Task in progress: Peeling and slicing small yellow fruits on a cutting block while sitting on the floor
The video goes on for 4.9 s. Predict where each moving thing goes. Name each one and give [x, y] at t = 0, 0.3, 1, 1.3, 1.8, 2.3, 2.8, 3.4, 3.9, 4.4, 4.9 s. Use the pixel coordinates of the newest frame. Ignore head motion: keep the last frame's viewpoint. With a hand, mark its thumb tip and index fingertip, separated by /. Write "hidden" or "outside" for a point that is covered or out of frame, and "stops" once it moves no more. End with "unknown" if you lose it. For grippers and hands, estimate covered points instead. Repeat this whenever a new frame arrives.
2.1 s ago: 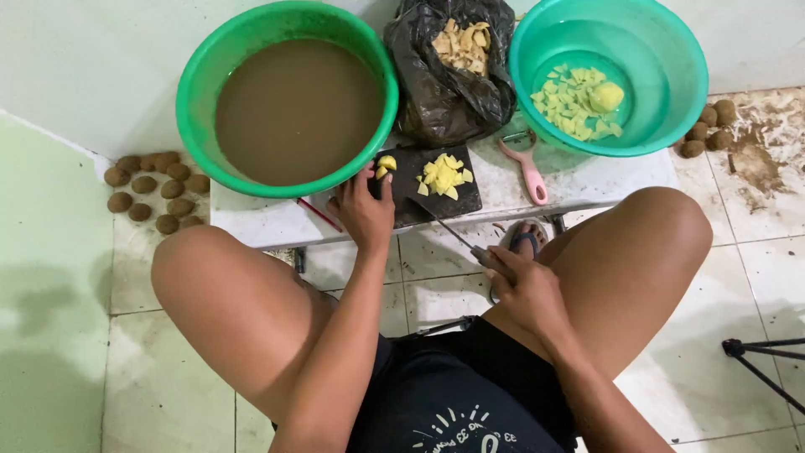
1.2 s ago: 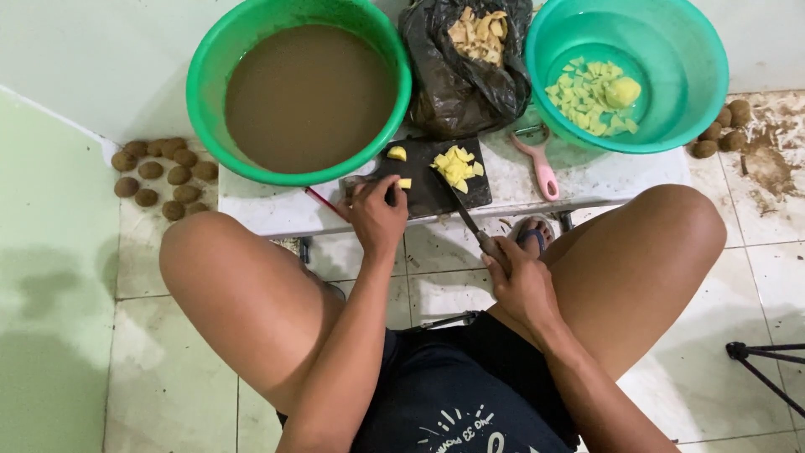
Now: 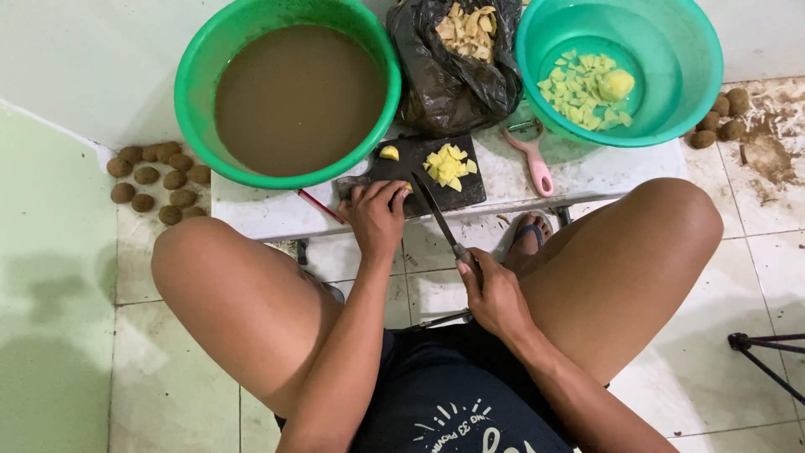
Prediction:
right hand: [460, 265]/[467, 250] [460, 263]/[465, 250] [452, 262]/[460, 247] [451, 264]/[459, 249] [448, 269]/[456, 250] [447, 264]/[456, 247] [438, 263]/[450, 246] [448, 278]/[459, 263] [443, 274]/[454, 254] [451, 276]/[460, 257] [451, 279]/[460, 260]

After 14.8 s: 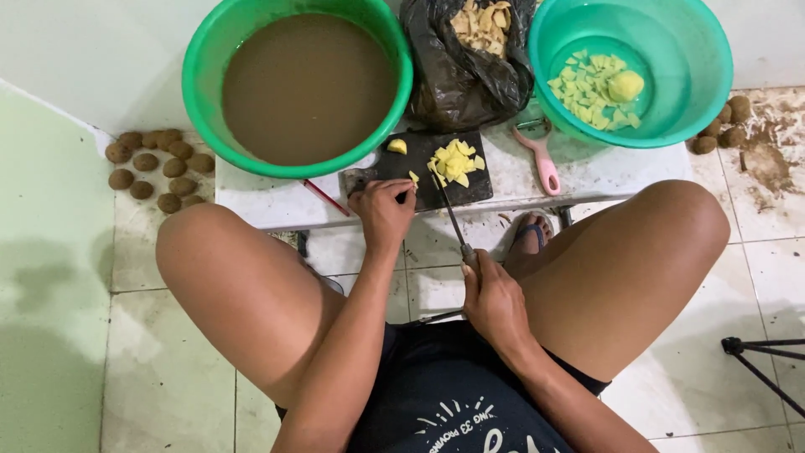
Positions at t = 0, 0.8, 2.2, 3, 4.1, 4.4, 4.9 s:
kitchen knife: [460, 237] [450, 238] stops

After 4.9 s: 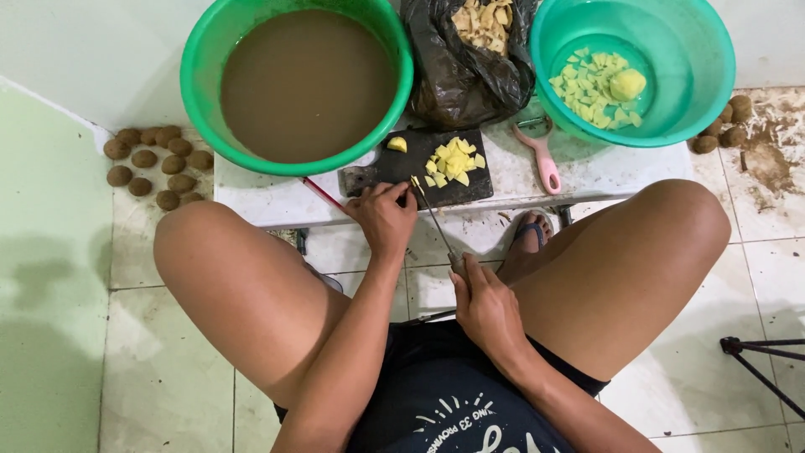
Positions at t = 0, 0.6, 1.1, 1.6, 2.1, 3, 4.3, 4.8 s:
kitchen knife: [445, 239] [447, 239] [445, 240] [445, 238] [440, 235] [436, 236] [512, 216] [452, 247]
left hand: [406, 190]/[405, 184] [408, 190]/[407, 183] [405, 190]/[406, 184] [405, 190]/[406, 184] [404, 190]/[405, 183] [386, 186]/[393, 183] [456, 184]/[446, 157] [401, 165]/[404, 138]
right hand: [454, 275]/[462, 254] [457, 271]/[461, 250] [454, 272]/[462, 251] [453, 273]/[463, 252] [448, 268]/[459, 249] [448, 270]/[456, 249] [521, 265]/[535, 234] [468, 284]/[474, 265]

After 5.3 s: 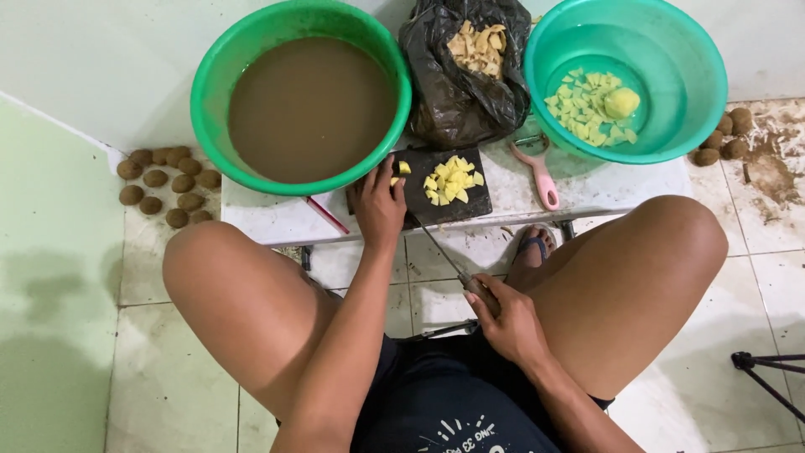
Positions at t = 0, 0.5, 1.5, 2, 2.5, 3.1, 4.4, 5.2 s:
kitchen knife: [450, 262] [453, 261] [448, 257] [441, 251] [438, 251] [433, 245] [439, 253] [438, 251]
peeled yellow potato wedge: [394, 181] [395, 193] [404, 200] [409, 200] [409, 201] hidden [408, 197] [408, 196]
left hand: [402, 181]/[395, 158] [392, 197]/[395, 190] [398, 203]/[402, 198] [403, 201]/[406, 197] stops
right hand: [468, 298]/[475, 276] [469, 289]/[469, 276] [456, 288]/[463, 283] [447, 285]/[457, 274] [442, 285]/[454, 273] [436, 273]/[449, 261] [446, 286]/[459, 274] [441, 277]/[455, 267]

